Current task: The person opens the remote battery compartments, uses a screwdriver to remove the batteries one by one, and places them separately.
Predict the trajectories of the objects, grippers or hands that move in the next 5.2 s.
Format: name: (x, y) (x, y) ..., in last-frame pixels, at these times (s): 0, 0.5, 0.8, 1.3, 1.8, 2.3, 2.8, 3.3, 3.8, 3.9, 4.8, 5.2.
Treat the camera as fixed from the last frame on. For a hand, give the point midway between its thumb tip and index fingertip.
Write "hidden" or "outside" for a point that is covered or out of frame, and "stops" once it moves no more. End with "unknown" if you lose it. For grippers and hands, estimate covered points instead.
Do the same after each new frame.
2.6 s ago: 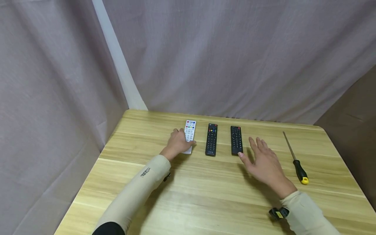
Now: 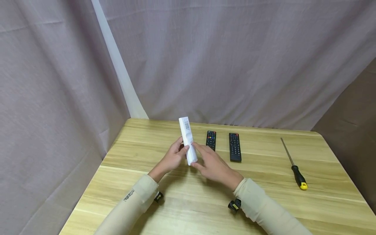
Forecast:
white remote control: (188, 140) (189, 145) (191, 146) (190, 148) (191, 149) (186, 147) (175, 147) (174, 147) (174, 146) (174, 146) (174, 143) (175, 143)
white battery cover: (192, 153) (193, 157) (194, 159) (193, 158) (195, 159) (197, 156) (195, 161) (193, 161) (192, 162) (192, 161) (191, 150) (192, 151)
left hand: (196, 140) (197, 143) (199, 145) (197, 146) (198, 147) (193, 144) (181, 145) (181, 144) stops
right hand: (198, 152) (197, 155) (198, 157) (197, 160) (198, 160) (200, 157) (200, 161) (200, 163) (203, 172) (204, 172) (201, 159) (200, 160)

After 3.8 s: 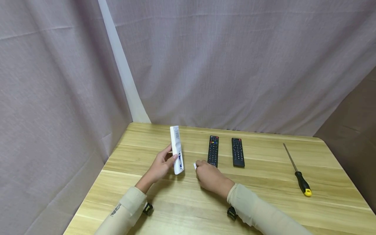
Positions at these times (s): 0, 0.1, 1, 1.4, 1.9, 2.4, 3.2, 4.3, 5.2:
white remote control: (177, 150) (177, 150) (177, 147) (178, 147) (174, 148) (170, 147) (170, 147) (169, 143) (168, 137)
white battery cover: (196, 166) (195, 166) (194, 155) (195, 155) (196, 159) stops
black and yellow screwdriver: (297, 171) (297, 171) (297, 171) (297, 171) (297, 171) (297, 171) (298, 172) (261, 162) (218, 168)
left hand: (183, 148) (183, 148) (183, 146) (184, 146) (180, 145) (176, 145) (176, 145) (176, 142) (174, 137)
right hand: (206, 177) (207, 177) (204, 164) (203, 165) (219, 162) (259, 168) (304, 179) (271, 168) (226, 172)

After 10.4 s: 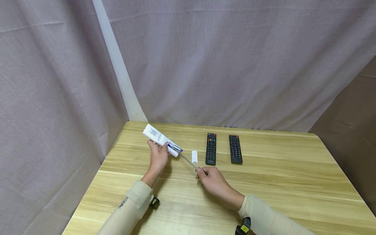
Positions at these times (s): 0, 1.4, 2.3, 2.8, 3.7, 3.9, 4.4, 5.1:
blue and silver battery: (177, 148) (201, 158) stops
blue and silver battery: (172, 147) (172, 146) (176, 147) (178, 148) (178, 147) (176, 147) (175, 146) (187, 167)
right hand: (203, 173) (210, 176) (209, 173) (206, 172) (203, 174) stops

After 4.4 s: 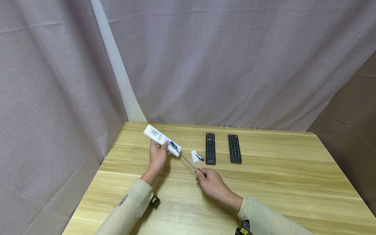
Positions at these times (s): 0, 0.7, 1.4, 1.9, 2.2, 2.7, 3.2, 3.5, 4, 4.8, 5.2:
white remote control: (163, 140) (163, 141) (162, 143) (165, 154) (167, 160) (171, 152) (174, 154) (174, 153) (174, 153) (175, 151) (175, 150)
black and yellow screwdriver: (197, 169) (198, 170) (199, 171) (201, 170) (202, 168) (202, 168) (204, 168) (203, 167) (203, 167) (208, 167) (208, 167)
blue and silver battery: (174, 146) (185, 166) (185, 166) (185, 166) (178, 177) (187, 171) (196, 167) stops
left hand: (171, 139) (170, 140) (170, 142) (172, 150) (174, 158) (177, 152) (179, 152) (178, 151) (180, 150) stops
right hand: (202, 174) (203, 175) (204, 175) (206, 175) (206, 174) (208, 173) (208, 173) (207, 172) (208, 172) (212, 172) (214, 172)

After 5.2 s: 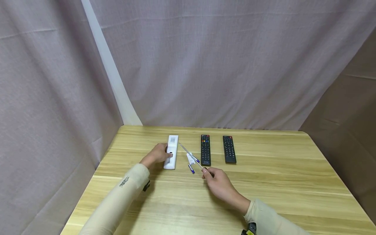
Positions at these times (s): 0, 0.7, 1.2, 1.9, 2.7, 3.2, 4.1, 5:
black and yellow screwdriver: (203, 168) (218, 167) (237, 165) (255, 161) (252, 162) (252, 162) (276, 160) (275, 159)
left hand: (177, 150) (170, 152) (168, 157) (168, 158) (168, 157) (169, 157) (168, 157) (174, 157)
right hand: (209, 173) (223, 172) (242, 170) (261, 166) (258, 169) (259, 169) (282, 167) (263, 159)

